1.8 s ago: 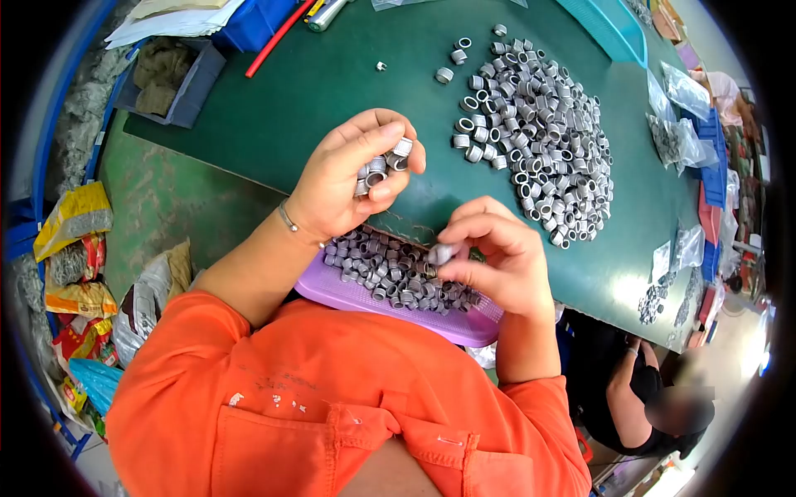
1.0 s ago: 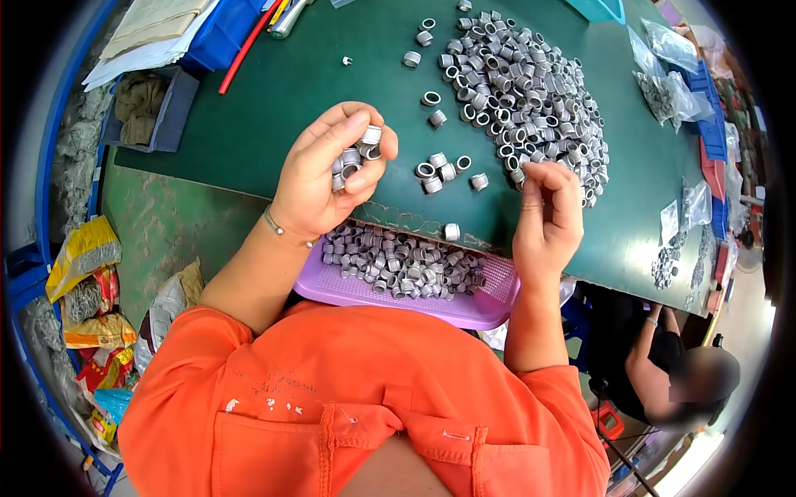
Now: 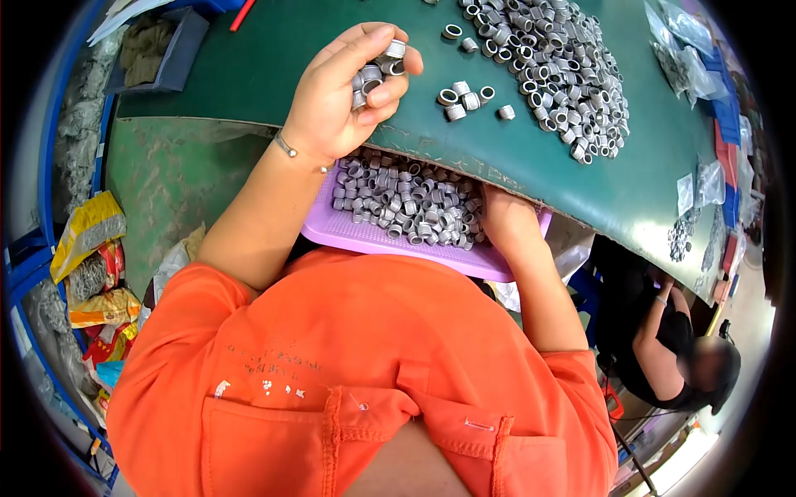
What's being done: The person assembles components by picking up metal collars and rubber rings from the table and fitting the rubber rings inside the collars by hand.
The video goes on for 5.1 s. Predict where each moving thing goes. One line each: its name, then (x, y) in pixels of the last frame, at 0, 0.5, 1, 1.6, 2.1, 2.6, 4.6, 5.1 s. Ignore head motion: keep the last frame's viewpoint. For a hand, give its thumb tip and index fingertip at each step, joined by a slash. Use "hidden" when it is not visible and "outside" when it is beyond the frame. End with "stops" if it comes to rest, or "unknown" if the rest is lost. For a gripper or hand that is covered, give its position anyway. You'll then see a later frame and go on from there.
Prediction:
silver metal collar: (467, 202) (464, 219) (447, 210) hidden hidden hidden hidden hidden
silver metal collar: (505, 112) (505, 112) (505, 112) (505, 112) (511, 124) (525, 140) hidden hidden
silver metal collar: (486, 93) (486, 93) (486, 93) (486, 93) (486, 93) (486, 93) (507, 120) (507, 122)
right hand: (490, 199)/(480, 173) (464, 229)/(468, 205) (466, 212)/(451, 193) (475, 221)/(480, 202) (506, 135)/(518, 102) (536, 150)/(527, 123) (530, 119)/(512, 103) (528, 121)/(512, 108)

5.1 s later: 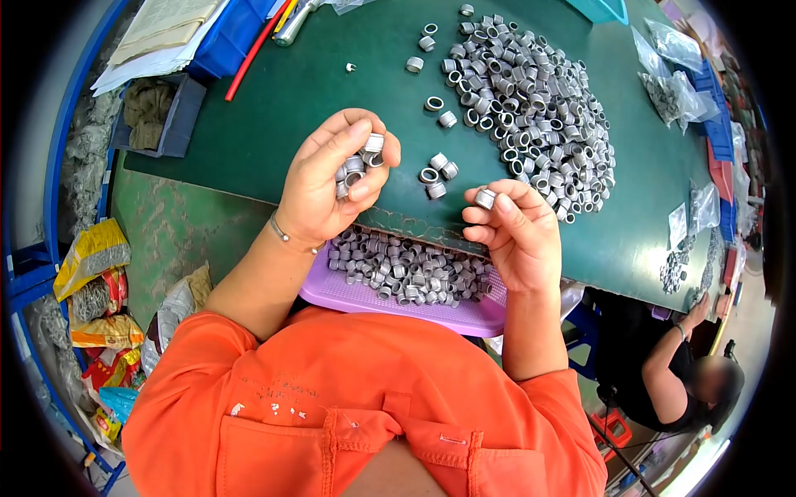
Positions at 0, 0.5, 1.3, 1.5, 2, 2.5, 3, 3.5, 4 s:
silver metal collar: (449, 170) (449, 170) (453, 175) (469, 186) hidden hidden hidden hidden hidden
silver metal collar: (435, 190) (435, 190) (435, 190) (435, 190) (435, 190) (465, 204) hidden hidden hidden
silver metal collar: (429, 175) (429, 175) (429, 175) (429, 175) (429, 175) (429, 175) (431, 179) (461, 193) hidden
right hand: (505, 196)/(489, 184) (480, 212)/(496, 182) (460, 184)/(461, 162) (471, 192)/(471, 173) (449, 212)/(466, 201) (467, 216)/(483, 186) (438, 187)/(434, 171) (463, 199)/(460, 178) (443, 173)/(441, 154)

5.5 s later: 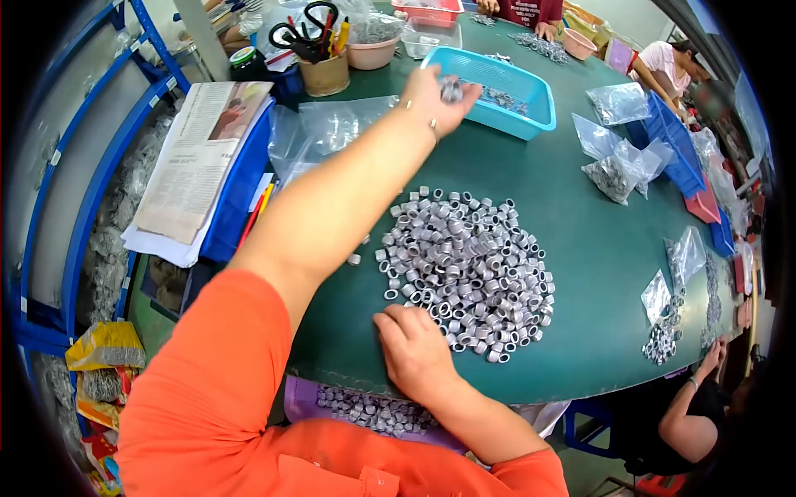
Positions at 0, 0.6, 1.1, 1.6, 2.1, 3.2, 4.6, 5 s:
silver metal collar: hidden hidden hidden hidden (451, 361) (464, 380) hidden hidden
silver metal collar: hidden hidden hidden (433, 373) (433, 373) (433, 373) (402, 376) (397, 375)
left hand: (435, 68)/(453, 72) (421, 180)/(421, 178) (408, 281)/(398, 262) (396, 354)/(383, 319) (379, 370)/(380, 357) (380, 373)/(381, 370) (389, 385)/(390, 373) (386, 383)/(389, 372)
right hand: (392, 341)/(380, 316) (388, 344)/(384, 323) (412, 361)/(424, 328) (460, 364)/(469, 347) (454, 369)/(460, 355) (480, 382)/(463, 371) (442, 365)/(445, 356) (447, 367)/(449, 361)

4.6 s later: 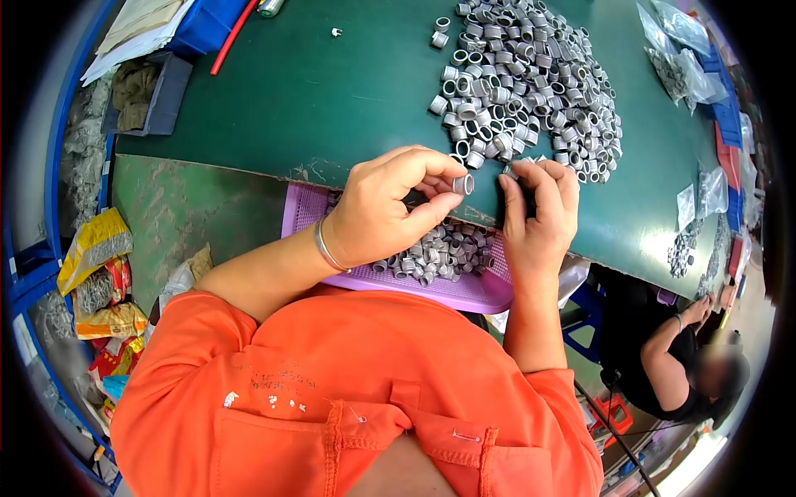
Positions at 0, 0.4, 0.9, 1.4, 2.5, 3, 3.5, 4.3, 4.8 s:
silver metal collar: (463, 185) (457, 182) (457, 185) (456, 186) (444, 181) (444, 183) (444, 185) stops
silver metal collar: (510, 173) (516, 171) (520, 201) hidden hidden hidden hidden hidden hidden
silver metal collar: (528, 165) (528, 165) (528, 165) (529, 169) (528, 187) (531, 212) hidden hidden hidden
silver metal collar: (543, 162) (543, 162) (543, 162) (543, 162) (543, 162) (543, 162) (531, 173) (493, 223) hidden
right hand: (512, 180)/(522, 165) (519, 183)/(529, 173) (529, 207)/(537, 183) (531, 178)/(538, 160) (521, 196)/(534, 177) (523, 220)/(530, 197) (525, 182)/(540, 167) (487, 236)/(502, 213) (508, 167)/(516, 145)

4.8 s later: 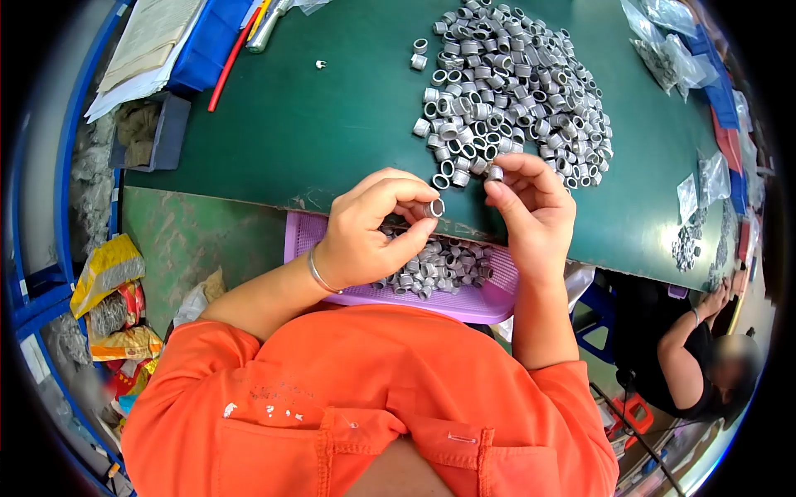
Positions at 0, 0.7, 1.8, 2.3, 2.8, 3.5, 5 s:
silver metal collar: (495, 173) (505, 217) (511, 204) (511, 205) (510, 207) (521, 137) hidden
right hand: (491, 182)/(497, 159) (512, 216)/(520, 217) (529, 195)/(514, 180) (530, 200)/(517, 191) (520, 215)/(528, 191) (536, 125)/(525, 114) (438, 222)/(461, 193)

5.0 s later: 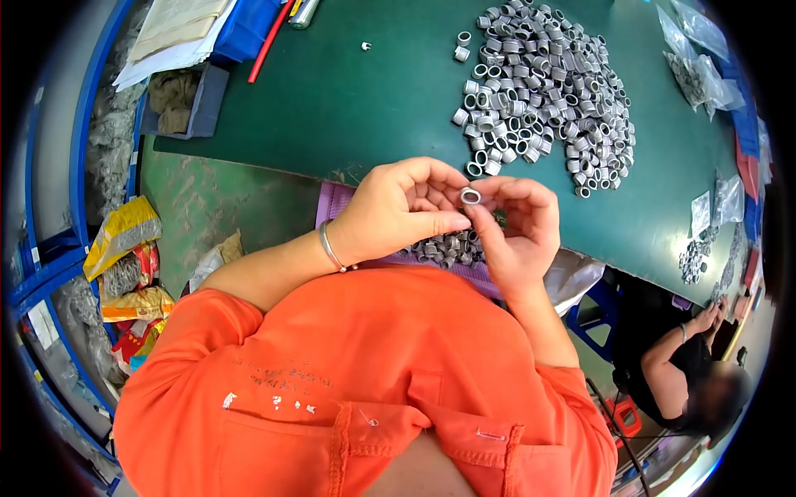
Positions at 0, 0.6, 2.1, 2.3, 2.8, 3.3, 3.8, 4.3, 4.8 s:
silver metal collar: (493, 168) (492, 167) (492, 201) (482, 203) hidden hidden hidden hidden hidden
silver metal collar: (474, 169) (474, 169) (474, 169) (474, 169) (474, 169) (461, 171) (478, 182) (470, 195) hidden
silver metal collar: hidden hidden (491, 162) (491, 162) (491, 162) (507, 178) (504, 192) (502, 207) hidden
left hand: (455, 215)/(461, 184) (440, 205)/(454, 191) (455, 186)/(460, 171) (453, 188)/(458, 178) (446, 228)/(456, 224) (467, 179)/(476, 160) (457, 172)/(475, 169) (456, 190)/(469, 185) (472, 164)/(484, 143)
right hand: (470, 208)/(493, 183) (497, 192)/(501, 179) (498, 215)/(519, 187) (488, 217)/(508, 186) (500, 215)/(502, 206) (503, 186)/(507, 168) (515, 202)/(507, 176) (506, 215)/(511, 198) (506, 168)/(517, 154)

